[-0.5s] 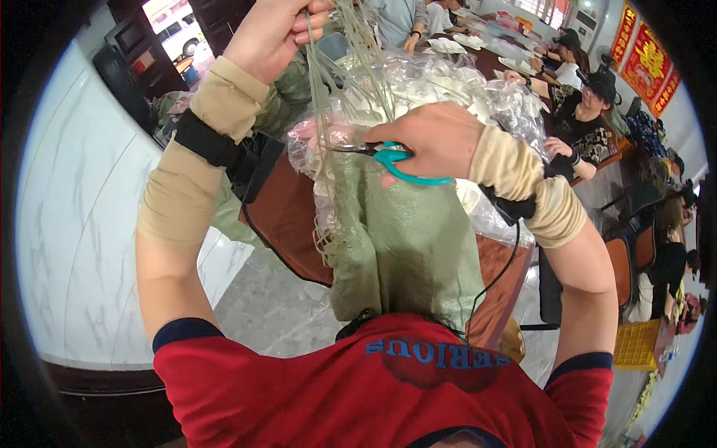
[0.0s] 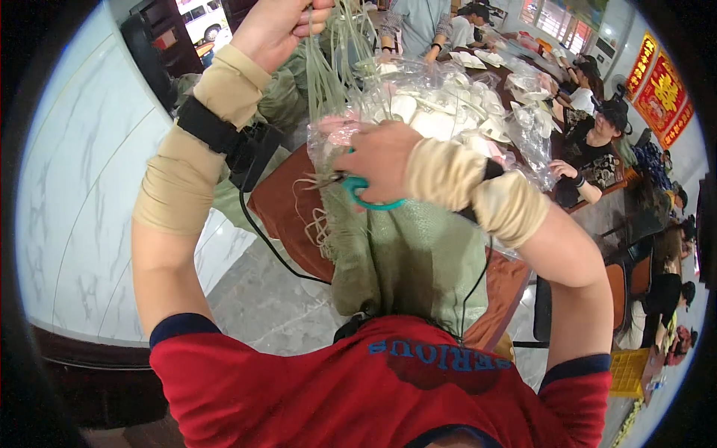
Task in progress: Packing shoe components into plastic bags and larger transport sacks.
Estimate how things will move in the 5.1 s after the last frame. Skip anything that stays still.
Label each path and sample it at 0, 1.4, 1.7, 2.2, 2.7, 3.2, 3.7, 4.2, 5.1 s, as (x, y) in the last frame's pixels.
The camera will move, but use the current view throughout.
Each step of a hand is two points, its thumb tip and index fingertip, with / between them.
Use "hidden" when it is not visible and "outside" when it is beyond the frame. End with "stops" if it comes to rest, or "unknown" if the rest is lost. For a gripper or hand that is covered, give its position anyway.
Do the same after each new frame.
teal-handled scissors: (356, 187) (505, 214) (560, 289) (500, 408) (525, 316) (492, 212) (492, 206) (448, 188) (522, 209)
green woven sack: (406, 249) (406, 249) (406, 249) (406, 249) (430, 243) (423, 246) (424, 243) (419, 250) (410, 272)
bunch of green sack strands: (334, 50) (284, 118) (536, 305) hidden hidden hidden hidden hidden hidden
bunch of green sack strands: hidden hidden hidden hidden (446, 171) (456, 166) (467, 126) (480, 94) (494, 101)
left hand: outside (252, 112)/(265, 117) (541, 307)/(532, 308) (504, 154)/(484, 132) (440, 155)/(442, 150) (450, 157)/(444, 150) (468, 101)/(468, 102) (481, 64)/(489, 70) (498, 75)/(514, 79)
right hand: (362, 195)/(346, 166) (491, 226)/(497, 202) (549, 285)/(563, 268) (500, 402)/(504, 401) (518, 311)/(533, 304) (489, 215)/(498, 200) (483, 211)/(493, 189) (448, 195)/(453, 179) (510, 200)/(516, 197)

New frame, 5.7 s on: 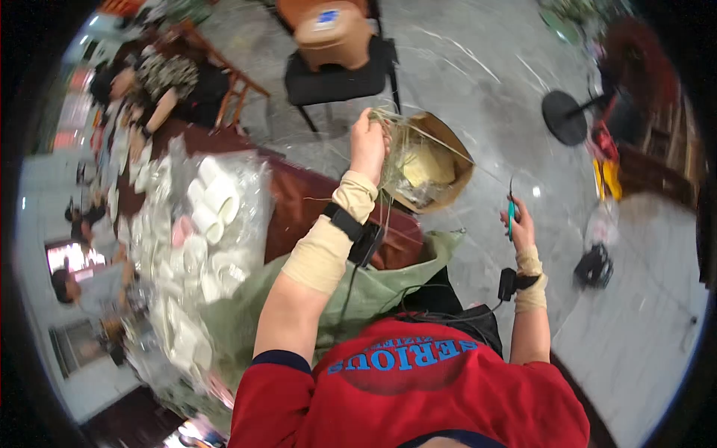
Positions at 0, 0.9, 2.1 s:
teal-handled scissors: (511, 208) (486, 248) (489, 163)
bunch of green sack strands: (392, 146) (411, 161) hidden
left hand: (378, 121)/(386, 119) (409, 160)/(413, 155) (289, 301)/(294, 296)
right hand: (501, 213)/(509, 198) (481, 254)/(489, 241) (482, 162)/(482, 155)

